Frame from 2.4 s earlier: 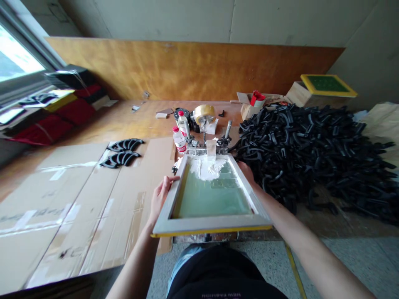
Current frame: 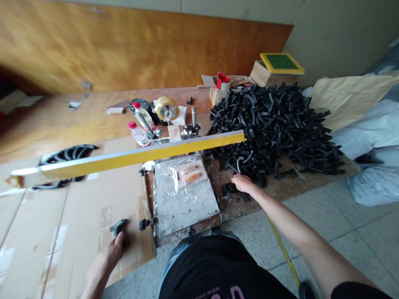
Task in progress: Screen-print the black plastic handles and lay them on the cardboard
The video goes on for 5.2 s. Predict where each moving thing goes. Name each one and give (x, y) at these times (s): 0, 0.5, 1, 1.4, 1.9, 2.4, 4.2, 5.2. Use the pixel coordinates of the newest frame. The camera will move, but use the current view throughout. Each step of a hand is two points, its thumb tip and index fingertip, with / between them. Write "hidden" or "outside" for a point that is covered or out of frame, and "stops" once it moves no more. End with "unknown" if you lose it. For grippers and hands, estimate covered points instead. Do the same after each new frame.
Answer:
screen-printing frame with green mesh: (156, 152) (173, 146) (188, 185) (190, 189) (190, 189) (189, 176) (187, 182) (189, 189)
small wooden squeegee: (175, 133) (175, 133) (175, 133) (176, 158) (180, 175) (178, 139) (178, 139) (185, 178)
black plastic handle: (231, 188) (184, 173) hidden hidden hidden hidden (105, 242) (105, 242)
right hand: (239, 183)/(235, 184) (188, 177)/(185, 178) (208, 155)/(203, 151) (180, 159)/(179, 159) (185, 174)/(183, 177) (197, 130)/(196, 125) (202, 156)/(196, 153) (185, 179)/(183, 180)

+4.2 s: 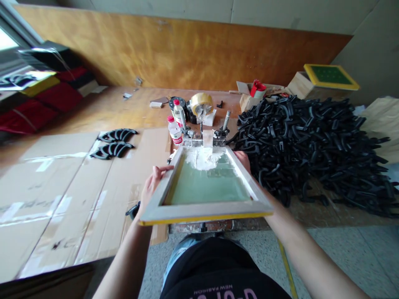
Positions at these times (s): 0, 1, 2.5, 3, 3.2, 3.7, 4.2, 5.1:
screen-printing frame with green mesh: (206, 180) (206, 188) (189, 150) (201, 148) (203, 149) (206, 187) (205, 187) (207, 145)
small wooden squeegee: (208, 139) (208, 176) (205, 132) (205, 132) (205, 132) (204, 146) (206, 168) (204, 133)
black plastic handle: hidden hidden (256, 177) (206, 172) (205, 172) hidden hidden (209, 172)
left hand: (159, 168)/(172, 170) (180, 188)/(177, 182) unknown
right hand: (226, 159)/(221, 154) (208, 177)/(205, 177) (258, 175)/(261, 175) (210, 176)/(205, 173) (206, 176)/(204, 173) (208, 150)/(207, 138) (209, 173)/(208, 174) (224, 160)/(225, 155)

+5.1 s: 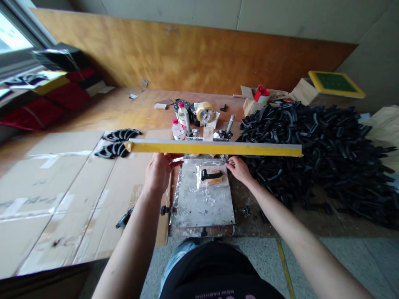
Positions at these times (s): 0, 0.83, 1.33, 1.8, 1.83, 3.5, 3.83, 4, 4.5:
screen-printing frame with green mesh: (212, 149) (207, 152) (207, 152) (210, 176) (210, 183) (215, 149) (220, 145) stops
black plastic handle: (211, 175) (116, 236) (117, 230) stops
black plastic handle: hidden (258, 175) (210, 174) hidden hidden (211, 175) (201, 181) (170, 206) (107, 244)
left hand: (163, 146)/(172, 143) (127, 233)/(133, 239) (157, 177)/(158, 180) (157, 166)/(172, 168) (162, 172)/(173, 172) (160, 144)/(172, 143) (192, 188)/(198, 189) (178, 206)/(187, 211) (115, 240)/(127, 247)
right hand: (227, 164)/(228, 159) (256, 181)/(255, 181) (215, 178)/(209, 177) unknown

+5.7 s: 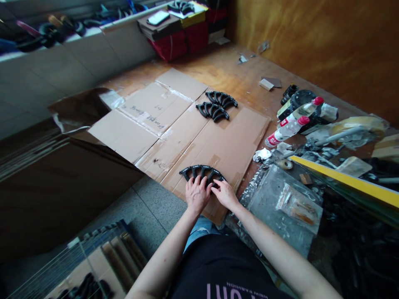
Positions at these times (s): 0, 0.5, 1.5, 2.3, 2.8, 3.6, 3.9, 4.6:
screen-printing frame with green mesh: (349, 189) (349, 189) (349, 189) (349, 189) (349, 189) (349, 189) (349, 189) (292, 218)
black plastic handle: (214, 175) (214, 176) (210, 159) (210, 130) stops
black plastic handle: (207, 174) (207, 174) (204, 155) (206, 127) stops
black plastic handle: (200, 173) (200, 172) (198, 151) (200, 124) stops
black plastic handle: (193, 173) (193, 172) (191, 148) (195, 122) stops
black plastic handle: (186, 174) (185, 174) (183, 149) (188, 121) stops
black plastic handle: hidden hidden hidden hidden hidden (380, 269) (316, 216) hidden
left hand: (210, 185)/(206, 177) (212, 189)/(206, 179) (205, 165)/(201, 157) unknown
right hand: (213, 187)/(214, 180) (213, 186)/(214, 179) (203, 176)/(205, 164) (242, 184)/(239, 177) outside (361, 264)/(367, 260) (311, 221)/(309, 217) unknown

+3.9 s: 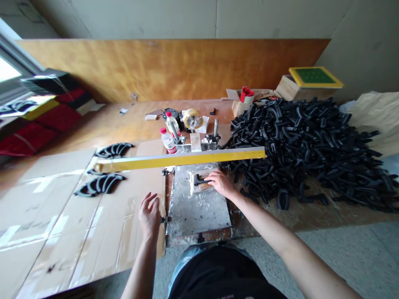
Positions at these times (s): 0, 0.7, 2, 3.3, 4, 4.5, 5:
screen-printing frame with green mesh: (187, 159) (195, 192) (202, 195) (182, 159) (195, 155) (203, 197) (203, 195)
small wooden squeegee: (196, 142) (196, 142) (196, 182) (195, 141) (195, 141) (195, 141) (198, 181)
black plastic handle: (201, 179) hidden hidden hidden hidden (134, 222) (134, 222)
black plastic handle: hidden hidden hidden (243, 192) (198, 180) hidden hidden
left hand: (158, 198)/(158, 195) (149, 183)/(162, 183) (173, 200)/(172, 194) unknown

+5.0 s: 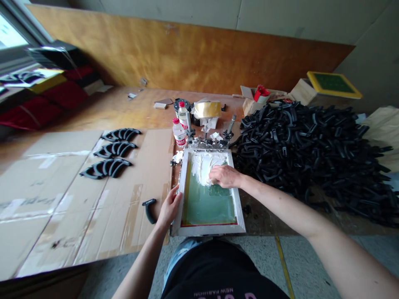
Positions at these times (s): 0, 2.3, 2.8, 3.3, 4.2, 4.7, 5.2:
screen-printing frame with green mesh: (208, 190) (209, 149) (211, 185) (214, 180) (209, 190) (210, 192) (212, 154)
small wooden squeegee: (212, 176) (211, 143) (211, 143) (211, 143) (211, 174) (208, 153) (212, 137)
left hand: (182, 193)/(180, 187) (163, 147)/(174, 149) (166, 174)/(177, 176) (167, 170)/(177, 172) (183, 191)/(181, 186) (179, 189)/(179, 182) (172, 154)/(177, 153)

